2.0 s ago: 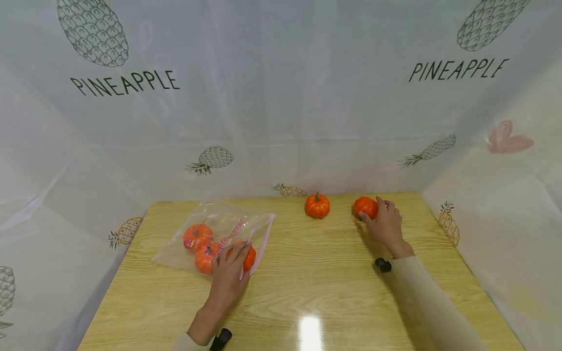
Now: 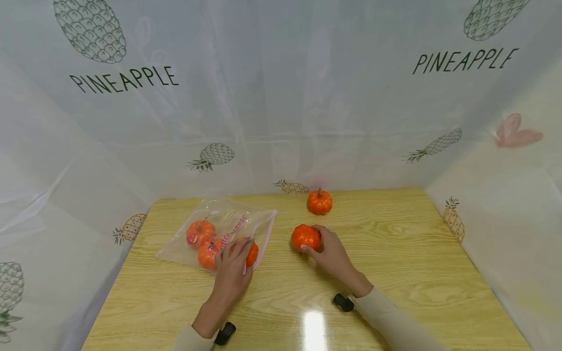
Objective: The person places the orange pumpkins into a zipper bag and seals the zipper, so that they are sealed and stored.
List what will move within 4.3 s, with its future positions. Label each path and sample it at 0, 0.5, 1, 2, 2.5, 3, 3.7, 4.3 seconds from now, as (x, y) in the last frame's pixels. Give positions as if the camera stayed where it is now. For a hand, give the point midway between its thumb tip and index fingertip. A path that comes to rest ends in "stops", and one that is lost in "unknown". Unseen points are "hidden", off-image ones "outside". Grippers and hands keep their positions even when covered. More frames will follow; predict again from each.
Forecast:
small orange pumpkin: (306, 239) (277, 240) (266, 233) (263, 231) (256, 229) (251, 228) (242, 225) (242, 225)
right hand: (309, 239) (278, 241) (266, 234) (267, 233) (263, 232) (263, 237) (257, 239) (297, 223)

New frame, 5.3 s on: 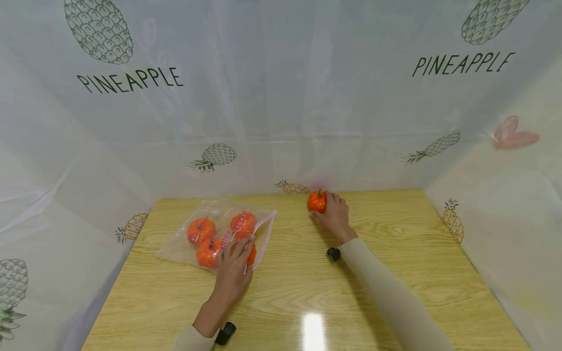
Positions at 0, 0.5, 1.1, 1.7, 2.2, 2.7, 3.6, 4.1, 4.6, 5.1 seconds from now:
small orange pumpkin: (318, 203) (317, 203) (318, 205) (310, 220) (282, 236) (266, 236) (262, 237) (263, 236) (261, 233) (257, 229)
right hand: (321, 203) (320, 204) (321, 206) (312, 221) (282, 238) (266, 238) (262, 237) (268, 241) (264, 237) (264, 236)

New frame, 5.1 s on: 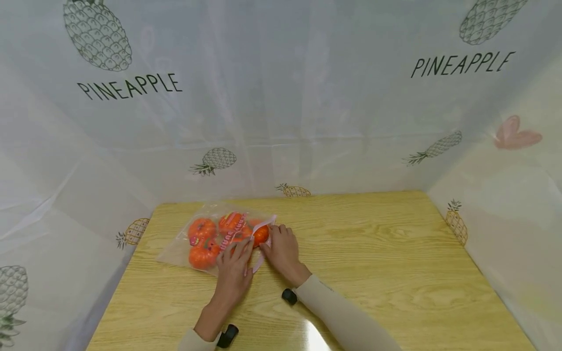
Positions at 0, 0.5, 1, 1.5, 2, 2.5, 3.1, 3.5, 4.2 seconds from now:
left hand: (251, 257) (253, 257) (254, 258) (248, 268) (244, 280) (243, 286) stops
right hand: (265, 239) (264, 244) (268, 247) (274, 250) (270, 257) (254, 279) (243, 285) stops

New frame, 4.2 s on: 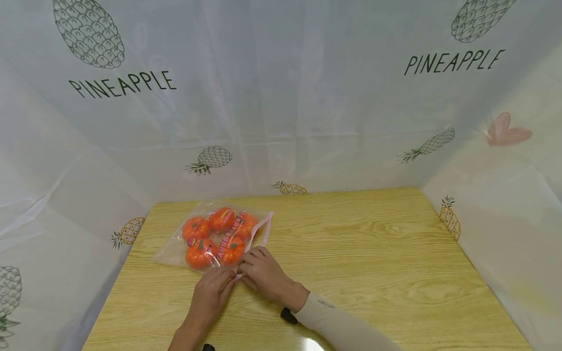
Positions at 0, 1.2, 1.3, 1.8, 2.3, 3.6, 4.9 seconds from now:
left hand: (237, 285) (234, 278) (233, 278) (237, 278) stops
right hand: (237, 281) (242, 269) (243, 268) (242, 268) (243, 267) (253, 254) (254, 256)

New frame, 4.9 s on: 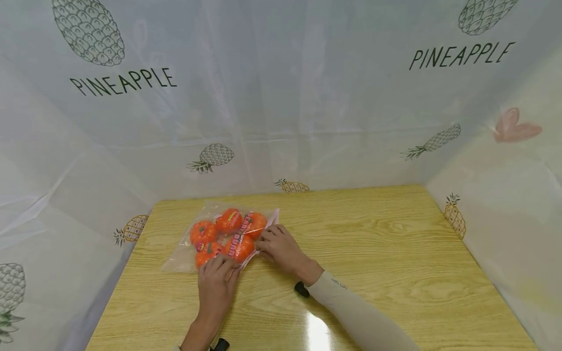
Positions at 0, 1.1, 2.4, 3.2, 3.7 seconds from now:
left hand: (241, 274) (236, 272) (232, 274) (240, 271) (256, 269)
right hand: (256, 254) (269, 233) (282, 211) (282, 209) (284, 217)

